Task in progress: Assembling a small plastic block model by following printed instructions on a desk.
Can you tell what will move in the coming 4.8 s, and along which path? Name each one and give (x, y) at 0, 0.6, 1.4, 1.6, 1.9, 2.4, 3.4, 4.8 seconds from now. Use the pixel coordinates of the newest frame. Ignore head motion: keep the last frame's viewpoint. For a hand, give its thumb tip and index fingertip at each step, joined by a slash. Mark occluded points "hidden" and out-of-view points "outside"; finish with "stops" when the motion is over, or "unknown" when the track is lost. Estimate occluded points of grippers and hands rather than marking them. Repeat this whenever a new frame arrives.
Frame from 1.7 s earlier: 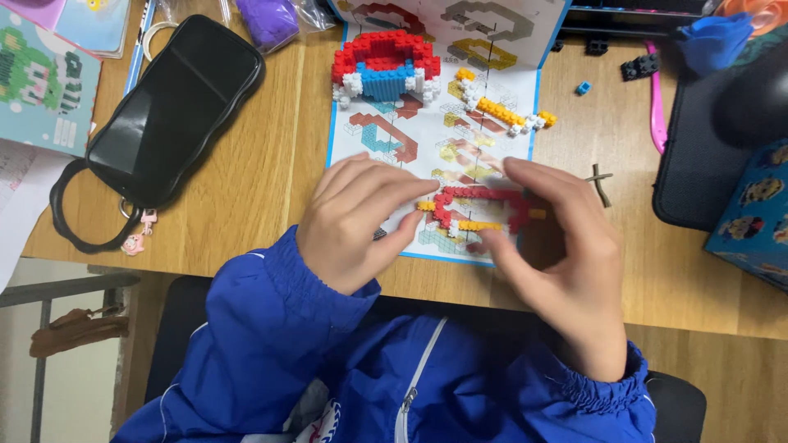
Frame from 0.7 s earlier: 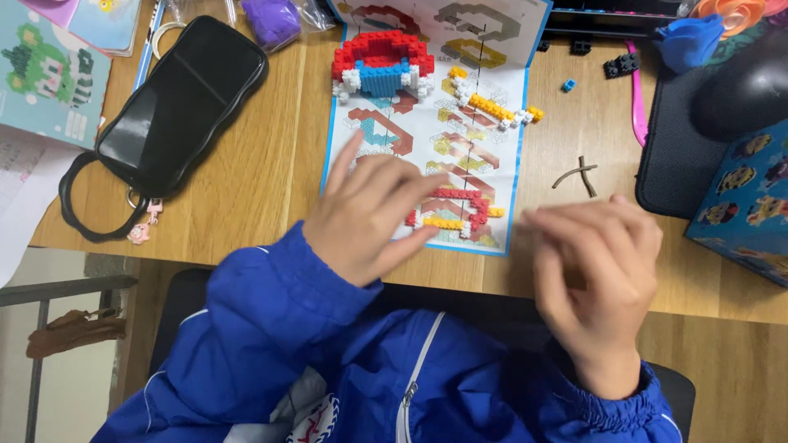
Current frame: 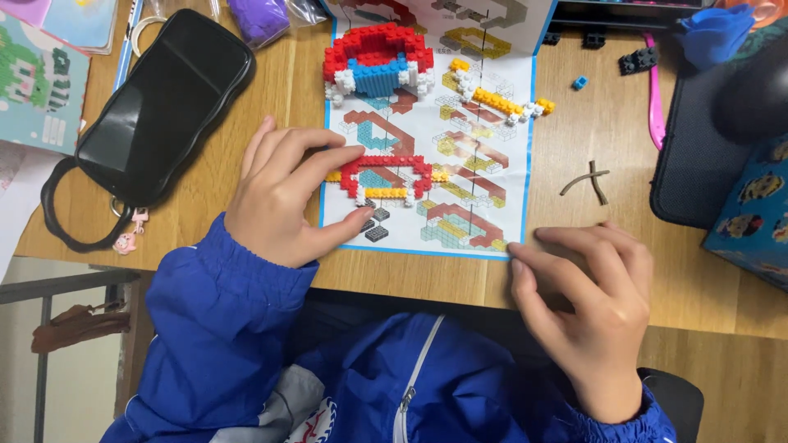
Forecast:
flat red block ring with yellow tabs: (387, 177) (380, 181) (356, 219) (336, 211) (350, 188) (415, 190) (422, 193) (414, 177)
red, blue and white block body: (378, 64) (378, 64) (389, 93) (409, 185) (425, 195) (421, 202) (427, 204) (415, 189)
left hand: (371, 211)/(357, 153) (347, 209)/(349, 151) (338, 249)/(319, 188) (319, 250)/(299, 182) (337, 229)/(308, 165) (394, 220)/(384, 160) (403, 227)/(396, 161) (396, 222)/(387, 154)
right hand: (522, 254)/(514, 252) (444, 137)/(451, 49) (415, 134)/(392, 60) (436, 220)/(416, 141) (448, 238)/(436, 149) (463, 243)/(477, 158) (466, 228)/(467, 165) (534, 184)/(529, 150)

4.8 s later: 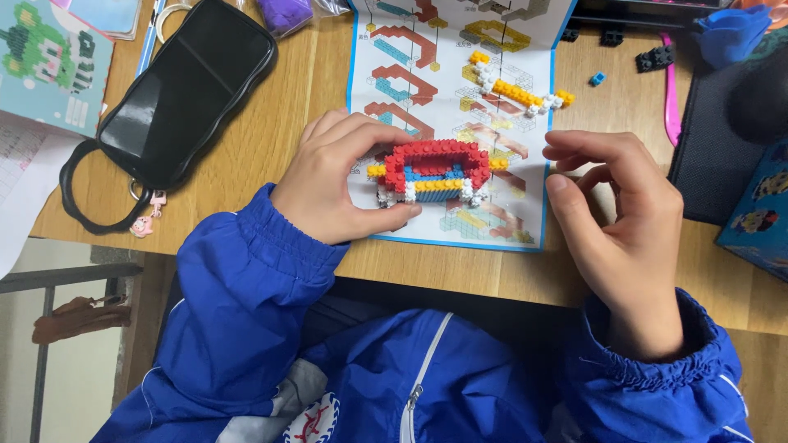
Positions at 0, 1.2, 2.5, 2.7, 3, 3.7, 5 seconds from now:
flat red block ring with yellow tabs: (437, 166) (436, 164) (430, 170) (430, 172) (430, 171) (431, 174) (432, 216)
right hand: (558, 174)/(554, 139) (480, 204)/(469, 171) (460, 206)/(456, 140) (460, 207)/(454, 141) (459, 207)/(456, 144) (462, 213)/(460, 147) (467, 219)/(478, 149)

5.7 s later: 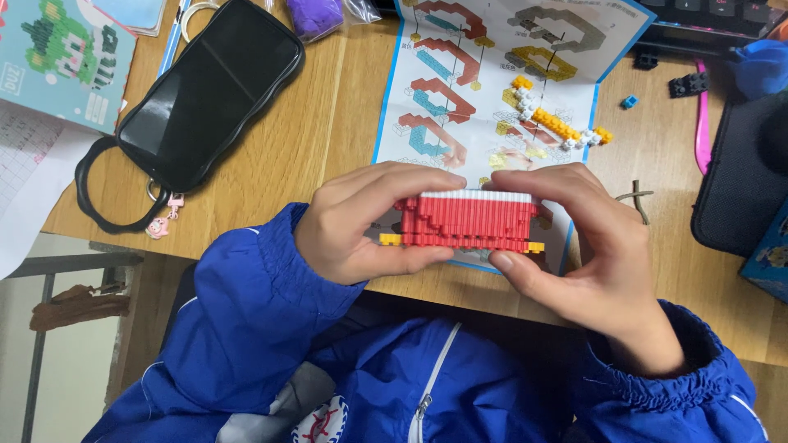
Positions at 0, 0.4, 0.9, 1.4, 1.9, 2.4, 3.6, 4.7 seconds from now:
flat red block ring with yellow tabs: (463, 242) (465, 255) (469, 257) (466, 257) (467, 263) (462, 261) (465, 252) (488, 262)
red, blue and white block body: (468, 215) (473, 229) (475, 232) (475, 230) (474, 237) (468, 235) (469, 225) (485, 234)
left hand: (449, 255)/(449, 182) (454, 267)/(457, 193) (456, 268)/(460, 196) (452, 272)/(453, 193) (453, 275)/(457, 202) (446, 277)/(453, 201) (463, 266)/(470, 194) (473, 268)/(484, 196)
right hand: (493, 255)/(504, 180) (481, 267)/(505, 204) (484, 268)/(506, 209) (487, 284)/(505, 199) (492, 281)/(512, 220) (488, 285)/(504, 215) (491, 286)/(511, 185) (488, 268)/(515, 203)

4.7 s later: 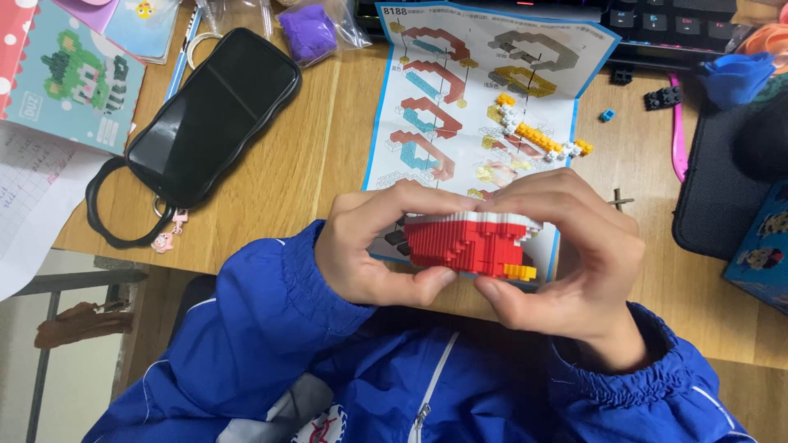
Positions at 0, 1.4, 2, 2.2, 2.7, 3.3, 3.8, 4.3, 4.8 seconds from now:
flat red block ring with yellow tabs: (472, 266) (462, 271) (463, 269) (458, 265) (451, 270) (446, 273) (438, 265) (447, 271) (440, 255)
red, blue and white block body: (468, 239) (462, 243) (463, 242) (459, 237) (451, 240) (448, 245) (439, 236) (450, 244) (445, 225)
left hand: (458, 271)/(465, 204) (456, 282)/(464, 211) (457, 284)/(460, 214) (453, 273)/(459, 209) (458, 286)/(460, 208) (451, 281)/(461, 217) (441, 274)/(453, 207) (451, 285)/(453, 219) (429, 265)/(443, 202)
right hand: (472, 271)/(495, 210) (475, 279)/(487, 215) (476, 276)/(486, 220) (467, 279)/(481, 211) (461, 283)/(479, 216) (459, 284)/(480, 228) (450, 277)/(471, 215) (453, 278)/(472, 229) (451, 278)/(487, 190)

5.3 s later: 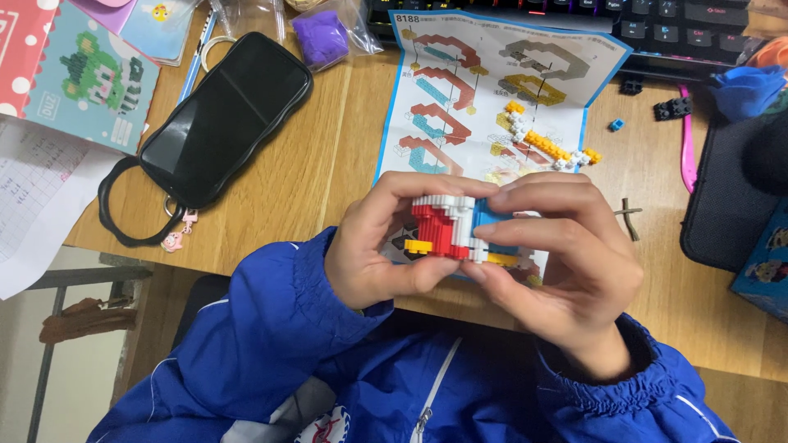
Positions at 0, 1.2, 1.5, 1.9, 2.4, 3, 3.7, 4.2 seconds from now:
flat red block ring with yellow tabs: (456, 252) (441, 262) (446, 270) (444, 272) (473, 259) (451, 239) (459, 262) (457, 264)
red, blue and white block body: (461, 224) (448, 233) (448, 242) (447, 244) (477, 231) (461, 210) (467, 236) (464, 233)
left hand: (451, 268)/(452, 200) (453, 269)/(447, 213) (447, 282)/(447, 211) (447, 283)/(450, 214) (460, 284)/(466, 192) (424, 242)/(434, 174) (459, 276)/(453, 211) (445, 274)/(449, 204)
right hand: (472, 266)/(487, 233) (465, 272)/(479, 242) (452, 280)/(472, 200) (449, 282)/(471, 219) (468, 266)/(482, 202) (473, 256)/(497, 173) (471, 264)/(494, 207) (473, 272)/(493, 205)

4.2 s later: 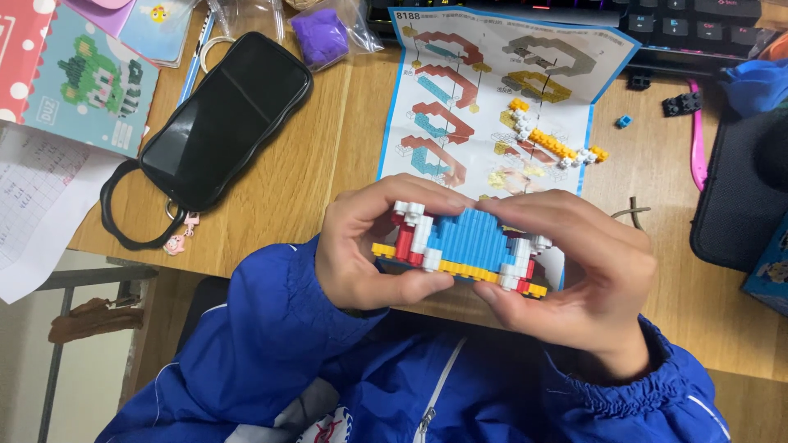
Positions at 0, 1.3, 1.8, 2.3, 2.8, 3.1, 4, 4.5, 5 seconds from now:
flat red block ring with yellow tabs: (459, 269) (456, 212) (488, 170) (478, 172) (478, 166) (469, 159) (522, 150) (519, 167) (517, 167)
red, blue and white block body: (465, 239) (459, 188) (492, 148) (480, 153) (480, 147) (466, 181) (520, 179) (515, 193) (515, 192)
left hand: (447, 281)/(450, 209) (471, 219)/(494, 150) (511, 191)/(533, 123) (495, 182)/(502, 125) (491, 176)/(495, 118) (483, 152)/(476, 147) (486, 214)/(515, 120) (499, 196)/(517, 141) (496, 193)/(515, 143)
right hand: (475, 277)/(495, 209) (489, 220)/(508, 193) (525, 186)/(536, 170) (506, 185)/(517, 169) (512, 181)/(512, 144) (544, 138)/(525, 108) (504, 211)/(538, 136) (511, 197)/(536, 144) (502, 205)/(530, 140)

